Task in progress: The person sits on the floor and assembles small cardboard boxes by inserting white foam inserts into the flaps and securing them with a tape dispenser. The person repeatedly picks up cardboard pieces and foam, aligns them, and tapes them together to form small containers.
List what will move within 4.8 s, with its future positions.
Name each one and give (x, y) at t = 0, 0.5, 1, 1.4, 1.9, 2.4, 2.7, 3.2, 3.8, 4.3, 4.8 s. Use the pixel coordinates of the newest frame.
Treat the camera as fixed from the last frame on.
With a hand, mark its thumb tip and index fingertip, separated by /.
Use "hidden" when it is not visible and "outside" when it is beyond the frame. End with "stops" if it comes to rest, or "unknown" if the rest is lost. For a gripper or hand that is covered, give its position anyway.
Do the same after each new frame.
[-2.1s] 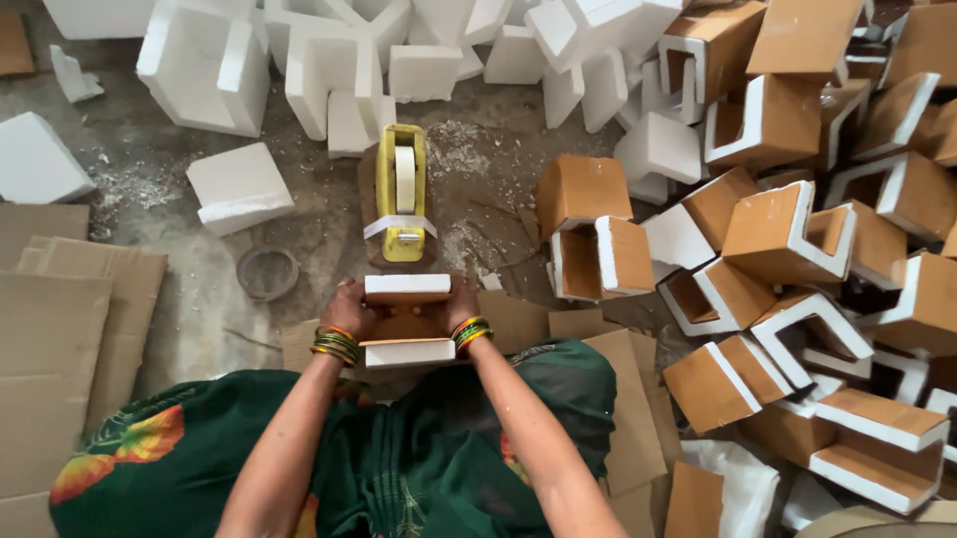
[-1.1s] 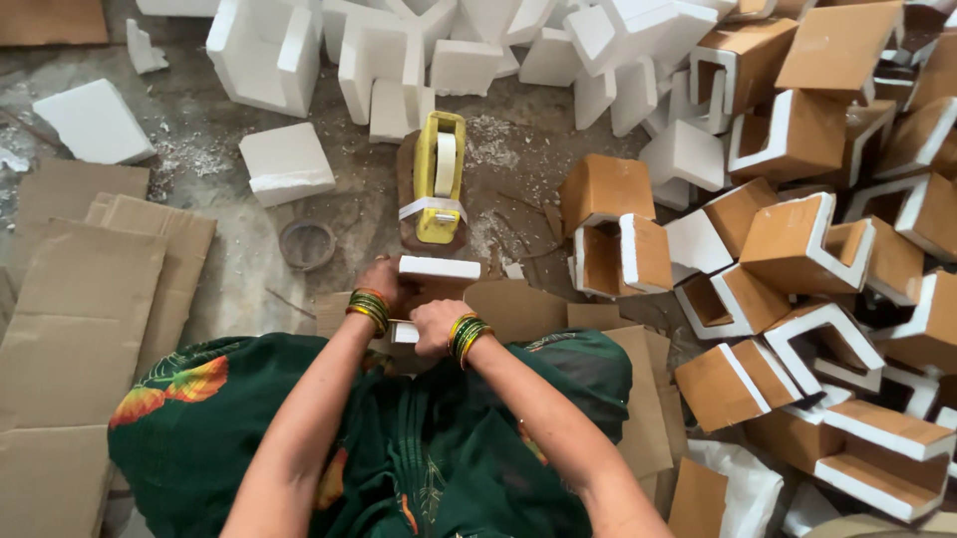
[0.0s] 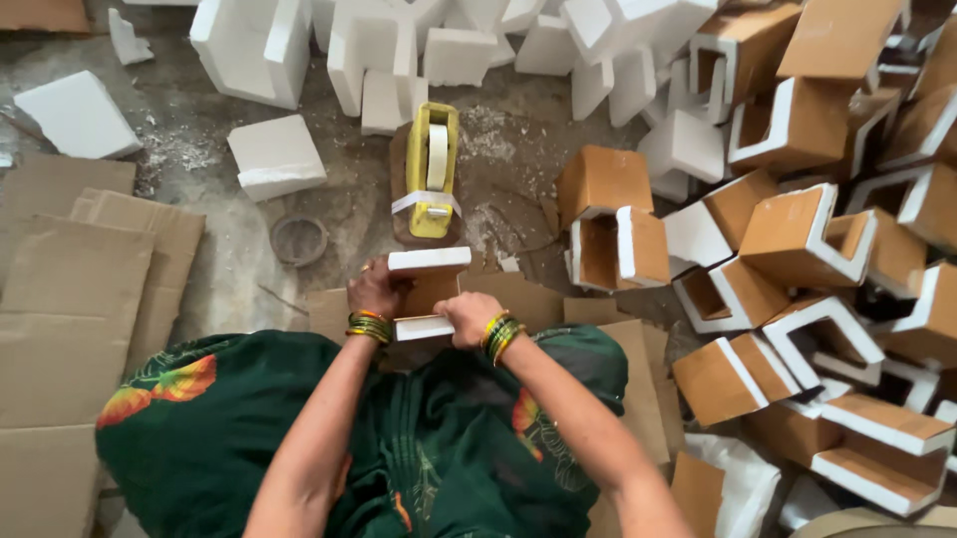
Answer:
U-shaped foam insert with brown cardboard lining: (428, 293) (427, 296) (436, 292) (438, 291) (439, 285) (439, 289) (439, 290) (599, 324) (458, 306) (456, 293) (428, 384)
long creased cardboard strip: (63, 351) (63, 351) (63, 351) (63, 351) (63, 351) (62, 376) (55, 401) (280, 311) (387, 328) (464, 296) (426, 320)
left hand: (414, 283)/(393, 264) (408, 345)/(398, 306) (418, 336)/(397, 304) (408, 333)/(406, 308) (408, 333)/(408, 304) (132, 271)/(137, 244) (106, 294)/(102, 275) (168, 283)/(167, 278) (348, 309)/(344, 305) (373, 295)/(391, 297) (408, 288)/(428, 297)
right hand: (457, 335)/(443, 319) (453, 331)/(437, 315) (456, 334)/(455, 313) (455, 335)/(455, 315) (437, 322)/(435, 305) (443, 327)/(437, 317) (443, 328)/(437, 317) (592, 334)/(606, 327) (422, 320)/(452, 305) (410, 324)/(434, 302) (423, 437)/(408, 404)

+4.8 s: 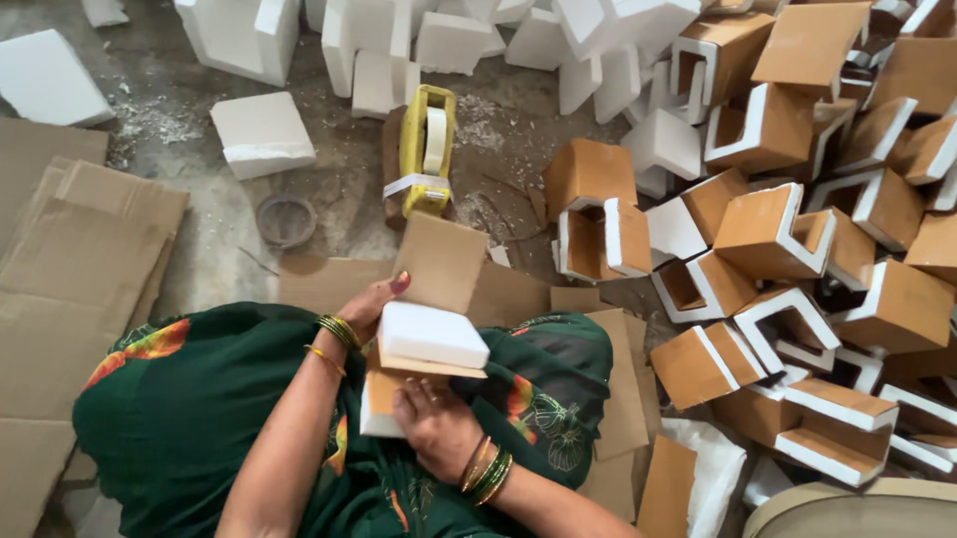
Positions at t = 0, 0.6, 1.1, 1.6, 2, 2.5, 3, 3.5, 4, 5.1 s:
U-shaped foam insert with brown cardboard lining: (423, 368) (437, 285) (427, 254) (422, 251) (422, 261) (418, 257) (411, 262) (411, 264) (413, 274) (420, 275)
long creased cardboard strip: (423, 302) (435, 282) (428, 250) (428, 261) (428, 283) (425, 275) (421, 274) (411, 283) (411, 293) (414, 293)
left hand: (401, 272)/(420, 282) (398, 228)/(411, 235) (412, 221)/(401, 198) (404, 219)/(397, 201) (398, 224)/(395, 202) (392, 212)/(397, 203) (415, 228)/(408, 205) (419, 241)/(413, 215) (421, 260)/(409, 217) (411, 253)/(411, 224)
right hand: (417, 420)/(402, 387) (449, 334)/(422, 300) (423, 303)/(415, 274) (400, 305)/(424, 277) (441, 239)/(463, 217) (438, 229)/(452, 211) (432, 231)/(447, 216) (445, 194)/(445, 192) (429, 264)/(430, 259) (447, 260)/(441, 233)

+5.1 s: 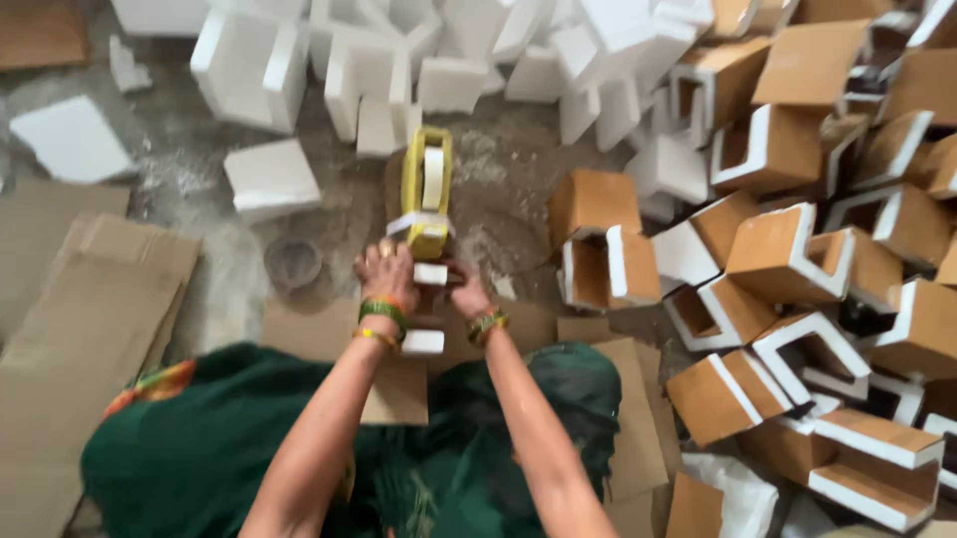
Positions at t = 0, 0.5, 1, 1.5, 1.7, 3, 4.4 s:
U-shaped foam insert with brown cardboard lining: (417, 306) (426, 302) (436, 308) (435, 310) (433, 310) (430, 317) (451, 305)
left hand: (407, 286)/(406, 257) (399, 288)/(396, 237) (409, 294)/(405, 245) (396, 284)/(405, 261) (392, 285)/(403, 261) (411, 289)/(413, 264) (400, 286)/(389, 258)
right hand: (445, 290)/(438, 264) (443, 297)/(446, 280) (452, 297)/(451, 290) (454, 299)/(453, 290) (471, 268)/(462, 253) (433, 286)/(438, 293) (479, 282)/(501, 253)

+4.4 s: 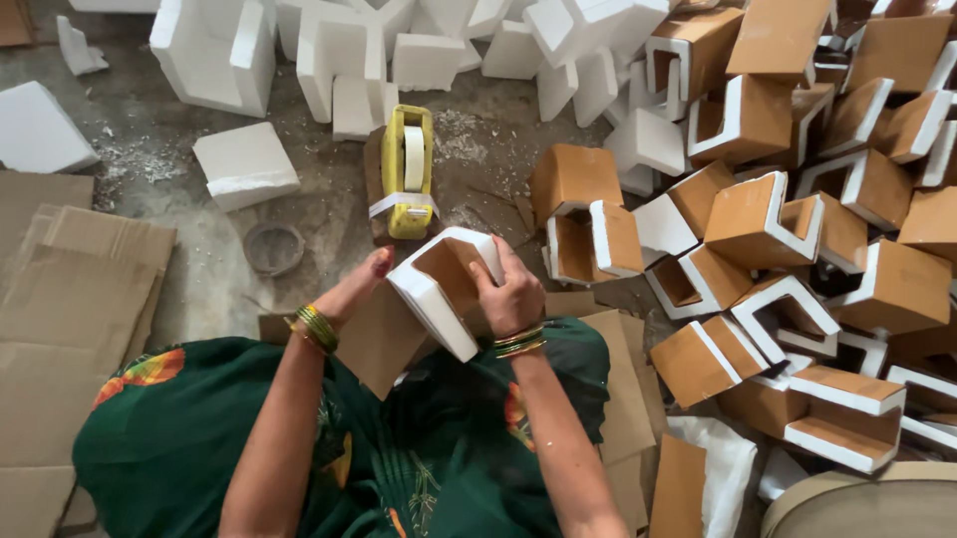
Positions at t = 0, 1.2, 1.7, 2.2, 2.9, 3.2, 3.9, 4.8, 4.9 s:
U-shaped foam insert with brown cardboard lining: (446, 287) (416, 301) (408, 287) (407, 294) (406, 297) (409, 299) (411, 300) (424, 299) (426, 298)
long creased cardboard strip: (396, 314) (416, 310) (408, 296) (407, 301) (407, 306) (409, 308) (412, 309) (418, 307) (420, 305)
left hand: (393, 271)/(379, 244) (416, 279)/(396, 247) (416, 266)/(417, 242) (423, 275)/(417, 251) (416, 293)/(402, 252) (399, 279)/(397, 252) stops
right hand: (473, 264)/(494, 234) (430, 284)/(430, 272) (418, 274)/(416, 266) (426, 209)/(426, 208) (421, 295)/(418, 288) (440, 276)/(442, 266) (431, 280)/(430, 279) (451, 228)/(447, 220) (441, 206)/(439, 207)

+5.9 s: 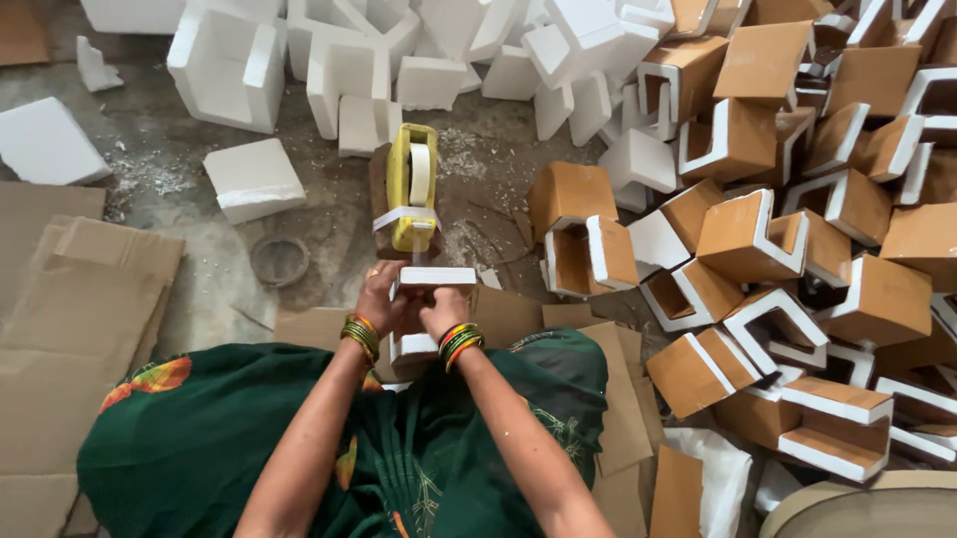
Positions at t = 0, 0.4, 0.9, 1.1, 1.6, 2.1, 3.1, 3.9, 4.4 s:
U-shaped foam insert with brown cardboard lining: (429, 311) (438, 309) (438, 311) (440, 312) (408, 316) (406, 307) (406, 287) (417, 282) (419, 335)
long creased cardboard strip: (425, 320) (432, 318) (433, 320) (435, 321) (401, 327) (391, 314) (406, 299) (404, 287) (401, 339)
left hand: (408, 291)/(405, 261) (410, 292)/(406, 262) (418, 297)/(413, 262) (415, 307)/(405, 270) (386, 332)/(376, 320) (392, 336)/(370, 334) (392, 318)/(388, 323) (395, 320)/(380, 306) (393, 363)/(376, 354)
right hand: (422, 301)/(431, 301) (420, 251)/(430, 246) (419, 260)/(429, 247) (431, 270)/(435, 265) (463, 306)/(436, 292) (426, 240)/(427, 246) (407, 347)/(406, 343) (482, 250)/(449, 242) (419, 253)/(412, 258)

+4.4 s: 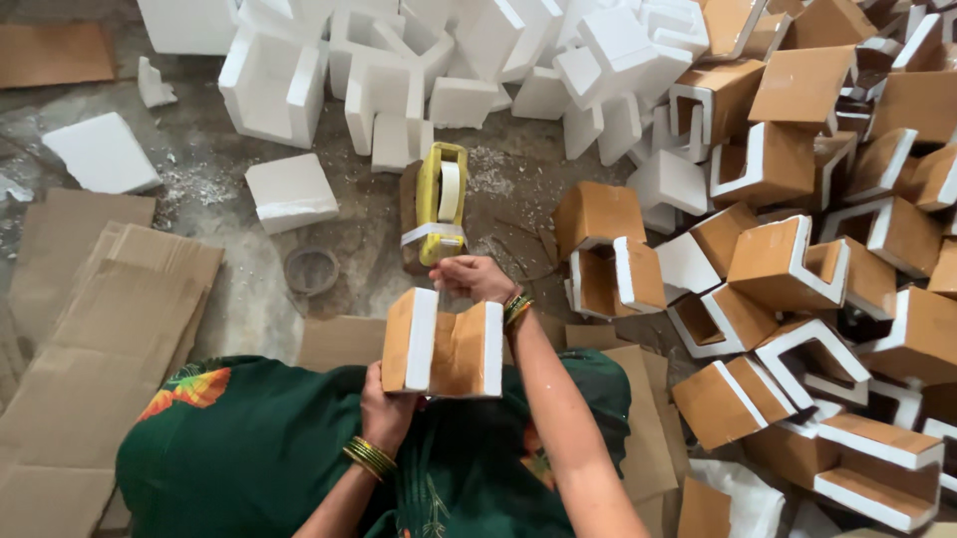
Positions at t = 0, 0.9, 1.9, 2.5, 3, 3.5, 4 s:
U-shaped foam insert with brown cardboard lining: (444, 347) (470, 439) (923, 123) hidden hidden hidden hidden
long creased cardboard strip: (426, 350) (462, 440) (947, 138) hidden hidden hidden hidden
short brown cardboard strip: hidden hidden hidden (85, 352) (362, 320) (381, 289) (390, 307)
plain white U-shaped foam insert: (384, 96) (384, 96) (384, 96) (384, 96) (384, 96) (396, 72) (452, 277)
left hand: (418, 374)/(400, 363) (430, 400)/(449, 387) (201, 351)/(171, 321) (198, 358)/(119, 298) (367, 278)/(322, 269) (358, 258)/(300, 244) (317, 269)/(296, 267)
right hand: (448, 265)/(440, 270) (495, 397)/(476, 343) (887, 237)/(873, 229) (505, 333)/(496, 325) (474, 215)/(470, 211) (395, 100)/(416, 97) (504, 274)/(503, 239)

